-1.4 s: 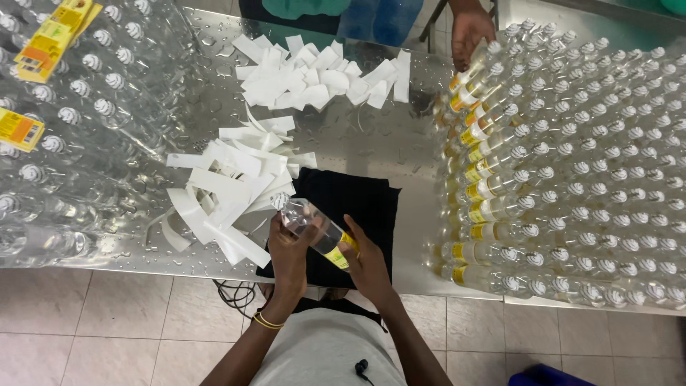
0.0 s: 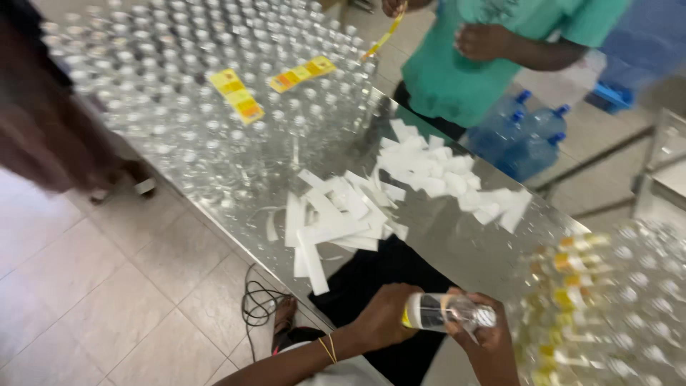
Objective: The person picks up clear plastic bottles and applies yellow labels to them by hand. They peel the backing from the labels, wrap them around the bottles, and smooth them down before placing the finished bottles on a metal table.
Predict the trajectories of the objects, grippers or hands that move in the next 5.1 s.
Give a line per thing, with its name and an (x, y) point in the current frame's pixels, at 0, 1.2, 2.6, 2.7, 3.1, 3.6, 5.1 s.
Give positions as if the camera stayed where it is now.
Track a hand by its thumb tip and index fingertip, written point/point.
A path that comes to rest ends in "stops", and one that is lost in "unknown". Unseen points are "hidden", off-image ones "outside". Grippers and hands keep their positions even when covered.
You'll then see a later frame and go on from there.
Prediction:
clear plastic bottle with yellow label: (446, 312) (526, 354) hidden hidden hidden hidden hidden
clear plastic bottle: hidden hidden (317, 170) (338, 191) (383, 296) (377, 299) (377, 302)
yellow bottle label: hidden hidden (221, 96) (223, 97) (220, 89) (281, 136) (415, 292)
left hand: (417, 322)/(419, 296) (418, 313)/(417, 294) (243, 138)/(241, 119) (241, 137)/(241, 122) (222, 105)/(223, 103) (275, 142)/(270, 131) (407, 280)/(410, 268)
right hand: (445, 321)/(466, 292) (498, 363)/(500, 339) (309, 167)/(344, 152) (336, 184)/(376, 172) (385, 258)/(408, 256) (395, 264)/(416, 251) (422, 288)/(425, 281)

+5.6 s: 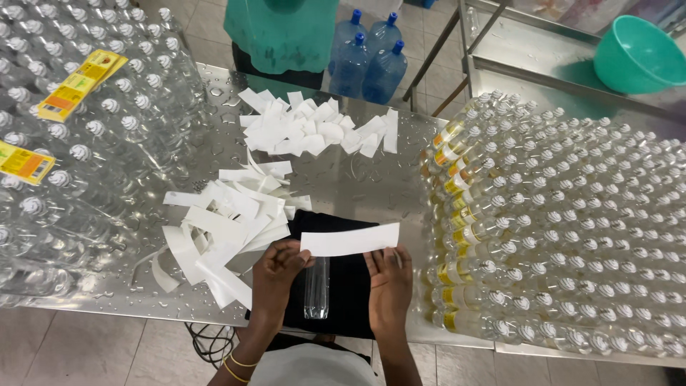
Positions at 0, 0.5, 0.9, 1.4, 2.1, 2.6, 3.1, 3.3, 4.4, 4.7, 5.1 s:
yellow bottle label: (349, 240) (332, 262) (336, 265) (337, 265) (292, 283) (298, 261) (298, 278) (287, 275) (337, 250) (323, 253) (284, 260)
white label backing strip: hidden hidden hidden (323, 254) (292, 267) (297, 259) (288, 270) (280, 269) (212, 247) hidden hidden
left hand: (307, 255)/(300, 246) (315, 264)/(308, 251) (320, 262)/(317, 254) (315, 260)/(313, 250) (284, 259)/(278, 242) (273, 277)/(279, 262) (282, 259)/(295, 252) (271, 255)/(278, 244) (173, 233)/(152, 229) (311, 279)/(294, 246) (286, 274)/(272, 261)
right hand: (388, 252)/(401, 250) (319, 271)/(325, 246) (327, 268)/(327, 249) (348, 248)/(340, 252) (310, 268)/(308, 256) (316, 259)/(312, 254) (300, 269)/(296, 265) (296, 266)/(292, 262) (364, 253)/(364, 248) (343, 256)/(340, 250) (314, 278)/(303, 274)

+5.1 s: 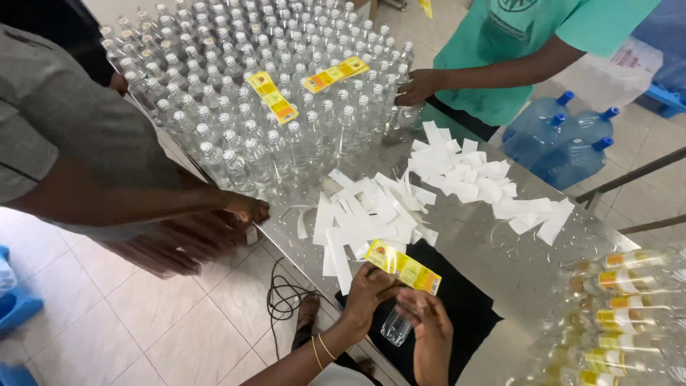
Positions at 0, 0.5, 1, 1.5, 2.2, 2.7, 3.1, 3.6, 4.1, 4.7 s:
clear plastic bottle: (404, 313) (404, 313) (404, 313) (404, 313) (404, 313) (404, 313) (411, 304) (403, 298) (415, 294) (450, 295)
yellow bottle label: (403, 268) (404, 301) (402, 313) (401, 316) (400, 319) (397, 319) (402, 320) (415, 325) (436, 325) (439, 323)
left hand: (396, 281)/(388, 265) (392, 300)/(389, 299) (390, 303)/(385, 305) (391, 309)/(383, 311) (388, 312)/(382, 312) (389, 314)/(383, 312) (394, 316)/(387, 316) (406, 290)/(397, 276) (427, 293)/(418, 282) (470, 318)/(456, 272)
right hand: (419, 300)/(409, 291) (421, 325)/(420, 321) (419, 324)/(419, 328) (417, 329)/(416, 330) (418, 331)/(416, 331) (411, 332)/(413, 334) (402, 323)/(415, 330) (405, 338)/(453, 335) (416, 321)/(451, 304) (437, 321)/(495, 289)

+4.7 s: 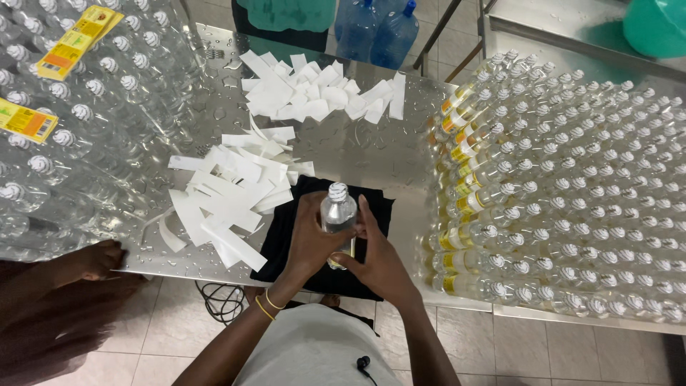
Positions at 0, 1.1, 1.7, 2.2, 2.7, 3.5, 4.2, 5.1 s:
clear plastic bottle: (339, 222) (399, 230) (464, 214) hidden hidden hidden hidden hidden
yellow bottle label: (341, 252) (376, 236) (452, 219) hidden hidden hidden hidden hidden
clear plastic bottle: hidden hidden hidden hidden hidden (111, 168) (318, 238) (333, 249)
yellow bottle label: hidden hidden hidden (6, 113) (6, 113) outside (38, 105) (340, 209)
left hand: (361, 231)/(334, 198) (384, 246)/(379, 225) (352, 259)/(341, 229) (301, 202)/(325, 190) (160, 219)/(172, 187) (56, 141)/(55, 133) (6, 128)/outside (324, 205)/(323, 195)
right hand: (337, 252)/(368, 195) (400, 249)/(409, 208) (464, 219)/(468, 198) (339, 241)/(336, 214) (175, 157)/(169, 148) (105, 175)/(111, 144) (312, 214)/(324, 208) (333, 214)/(339, 190)

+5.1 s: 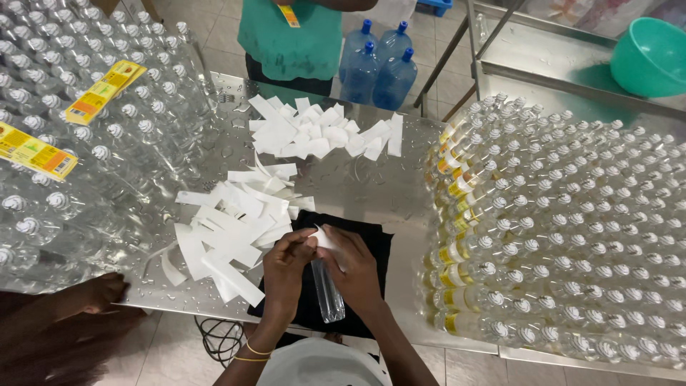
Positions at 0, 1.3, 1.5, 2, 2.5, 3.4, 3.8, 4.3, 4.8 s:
yellow bottle label: (328, 246) (305, 256) (309, 260) (325, 255) (322, 260) (330, 235) (295, 272) (326, 274) (327, 299)
white label backing strip: hidden hidden hidden hidden (315, 250) (188, 233) hidden hidden hidden
left hand: (313, 241)/(314, 232) (290, 229)/(288, 218) (306, 239)/(303, 223) (323, 252)/(324, 242) (298, 243)/(310, 243) (189, 228)/(175, 220) (285, 259)/(299, 262) (315, 277)/(304, 272) (310, 298)/(302, 302)
right hand: (322, 250)/(328, 227) (344, 272)/(342, 264) (350, 250)/(352, 238) (343, 250)/(347, 240) (330, 253)/(336, 249) (351, 236)/(354, 228) (323, 290)/(314, 284) (350, 314)/(348, 295) (347, 295)/(348, 293)

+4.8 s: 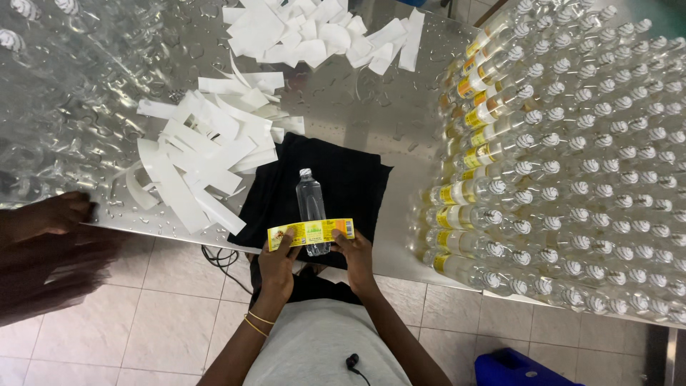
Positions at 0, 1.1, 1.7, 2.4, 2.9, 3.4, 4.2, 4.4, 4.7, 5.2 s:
clear plastic bottle: (313, 212) (313, 212) (314, 206) (279, 215) (270, 200) (324, 200) (448, 159) (466, 161) (459, 157) hidden
yellow bottle label: (311, 233) (314, 233) (318, 227) (303, 236) (276, 235) (289, 197) (437, 163) (454, 166) (448, 167) hidden
left hand: (293, 230)/(286, 231) (299, 232)/(291, 236) (309, 226)/(300, 231) (282, 202)/(276, 198) (288, 209)/(273, 172) (309, 226)/(292, 190) (376, 211)/(351, 157) (344, 229)/(314, 184) (327, 202)/(317, 174) (269, 245)/(299, 164)
right hand: (332, 230)/(335, 227) (332, 230)/(337, 228) (319, 232)/(343, 220) (290, 247)/(315, 206) (301, 211)/(333, 169) (328, 189)/(389, 155) (443, 160)/(456, 136) (466, 165)/(473, 144) (454, 152)/(449, 145) (308, 151)/(300, 105)

